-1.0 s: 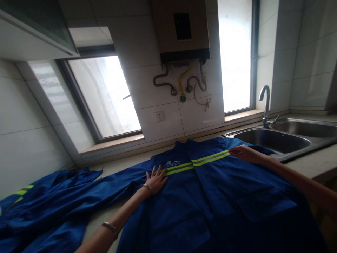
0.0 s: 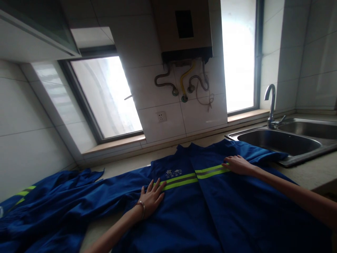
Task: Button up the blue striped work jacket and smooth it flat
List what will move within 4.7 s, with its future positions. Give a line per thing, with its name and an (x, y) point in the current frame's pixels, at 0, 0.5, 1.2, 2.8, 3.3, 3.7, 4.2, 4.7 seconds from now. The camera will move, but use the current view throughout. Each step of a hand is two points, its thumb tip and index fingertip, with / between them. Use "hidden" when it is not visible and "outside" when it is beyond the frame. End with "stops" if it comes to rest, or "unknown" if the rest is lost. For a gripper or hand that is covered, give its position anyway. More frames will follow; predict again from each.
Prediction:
left hand: (163, 193)/(166, 182) (172, 167)/(169, 162) (175, 163)/(169, 162) (182, 150)/(182, 153) (179, 152)/(179, 155) (177, 151)/(182, 155) (177, 152)/(178, 157) (175, 151)/(174, 154)
right hand: (222, 165)/(222, 161) (206, 150)/(206, 147) (196, 148)/(197, 142) (202, 142)/(204, 142) unknown

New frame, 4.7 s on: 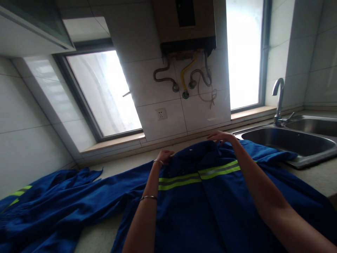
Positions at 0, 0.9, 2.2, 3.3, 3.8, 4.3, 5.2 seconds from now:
left hand: (175, 151)/(174, 154) (177, 148)/(176, 145) (175, 146)/(174, 149) (174, 146)/(175, 144) (174, 148)/(179, 144) (171, 151)/(176, 148) (178, 150)/(176, 145)
right hand: (209, 140)/(207, 139) (208, 143)/(205, 143) (201, 139)/(199, 134) (195, 138)/(193, 135) (203, 144)/(202, 141) (208, 146)/(204, 144) (201, 145)/(200, 147)

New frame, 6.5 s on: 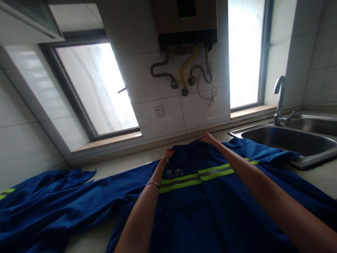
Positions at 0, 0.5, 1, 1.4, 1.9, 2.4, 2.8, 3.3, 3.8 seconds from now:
left hand: (176, 150)/(177, 152) (180, 150)/(176, 154) (181, 151)/(177, 148) (192, 159)/(192, 153) (188, 162)/(195, 158) (193, 160)/(194, 158) (189, 161)/(191, 162) (192, 159)/(188, 154) (179, 157)/(178, 153)
right hand: (199, 141)/(199, 141) (201, 141)/(202, 142) (198, 141)/(202, 140) (199, 143)/(199, 141) (197, 158)/(197, 146) (201, 157)/(202, 145) (201, 155)/(202, 145) (194, 156)/(199, 147) unknown

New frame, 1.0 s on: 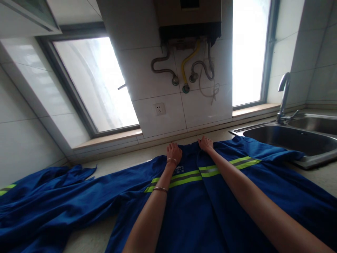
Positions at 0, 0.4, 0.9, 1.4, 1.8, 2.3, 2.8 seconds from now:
left hand: (182, 149)/(178, 146) (193, 156)/(193, 151) (189, 159)/(196, 156) (194, 158)/(196, 156) (190, 159)/(192, 160) (193, 157)/(189, 152) (181, 155)/(179, 150)
right hand: (199, 139)/(203, 138) (201, 141)/(200, 139) (198, 156)/(199, 144) (202, 155)/(203, 143) (202, 153)/(203, 143) (196, 154)/(201, 145) unknown

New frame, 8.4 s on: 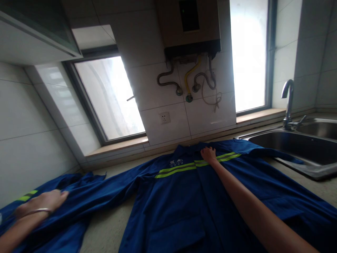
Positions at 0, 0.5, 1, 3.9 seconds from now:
right hand: (202, 150)/(204, 153) (202, 150)/(203, 153) (199, 147)/(197, 147) (184, 166)/(184, 159)

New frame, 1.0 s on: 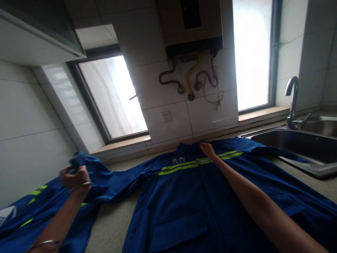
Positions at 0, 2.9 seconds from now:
left hand: (88, 167)/(84, 166) (104, 175)/(96, 173)
right hand: (201, 145)/(199, 145) (185, 164)/(186, 157)

